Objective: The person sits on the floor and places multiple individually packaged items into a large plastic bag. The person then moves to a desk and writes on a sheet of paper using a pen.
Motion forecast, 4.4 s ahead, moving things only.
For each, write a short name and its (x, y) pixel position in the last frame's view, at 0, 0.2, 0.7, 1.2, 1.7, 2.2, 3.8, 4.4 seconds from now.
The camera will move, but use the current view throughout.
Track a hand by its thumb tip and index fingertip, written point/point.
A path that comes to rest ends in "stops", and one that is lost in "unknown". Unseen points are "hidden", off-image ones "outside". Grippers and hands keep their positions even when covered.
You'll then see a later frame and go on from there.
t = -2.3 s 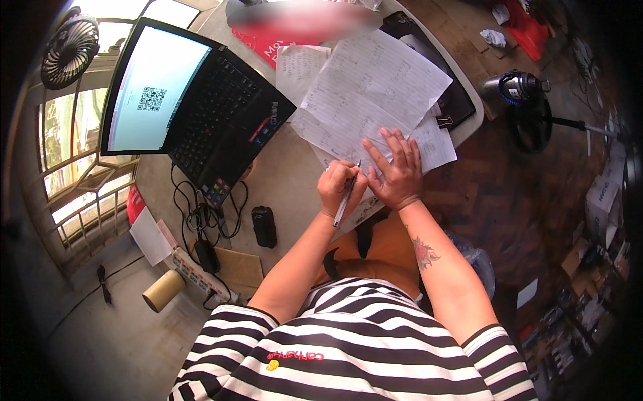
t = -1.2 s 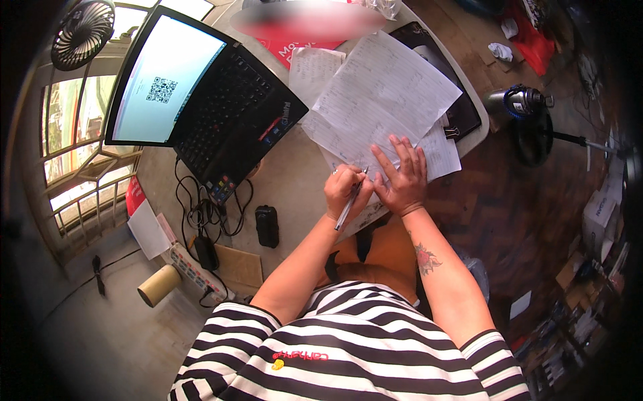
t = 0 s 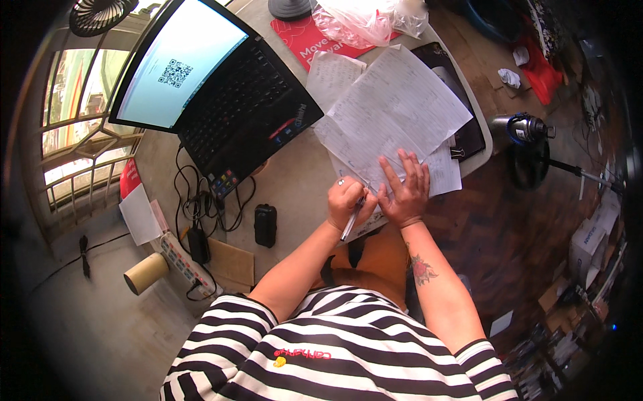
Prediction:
ballpoint pen: (354, 217) (354, 216) (356, 219) (322, 192) (305, 175) hidden hidden hidden
left hand: (370, 193)/(360, 196) (370, 194)/(362, 197) (372, 195)/(364, 198) (347, 171)/(343, 165) (318, 201)/(300, 203) (324, 189)/(312, 184) unknown

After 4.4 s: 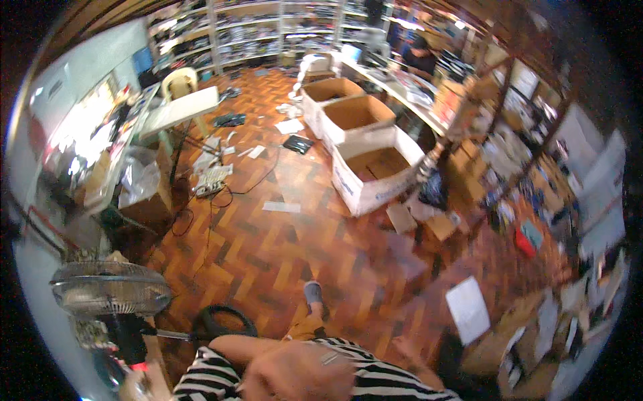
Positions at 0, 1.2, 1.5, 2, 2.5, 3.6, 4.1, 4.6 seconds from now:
sheet of yellow and black stickers: (212, 178) (212, 178) (212, 178) (212, 178) (212, 178) (204, 158) (197, 86) (204, 97)
left hand: outside (287, 65)/(298, 59) (253, 51)/(260, 42) (243, 70)/(249, 70) (225, 159)/(228, 159) (217, 154)/(215, 157) (206, 89)/(203, 89) (207, 101)/(204, 101)
right hand: (391, 341)/(393, 340) (311, 123)/(312, 124) (300, 140)/(301, 142) (299, 141)/(302, 144) (232, 87)/(230, 88) (208, 115)/(199, 116) (211, 95)/(198, 97) (197, 99)/(197, 100)

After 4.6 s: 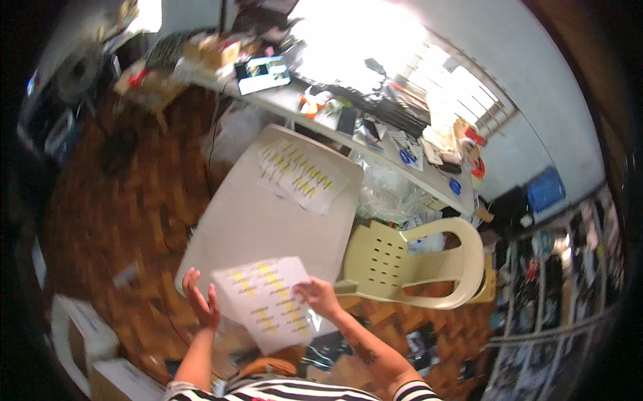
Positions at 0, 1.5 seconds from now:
sheet of yellow and black stickers: (268, 301) (297, 194)
left hand: (213, 287)/(198, 272) (236, 289)/(220, 280)
right hand: (296, 287)/(296, 283) (315, 196)/(304, 181)

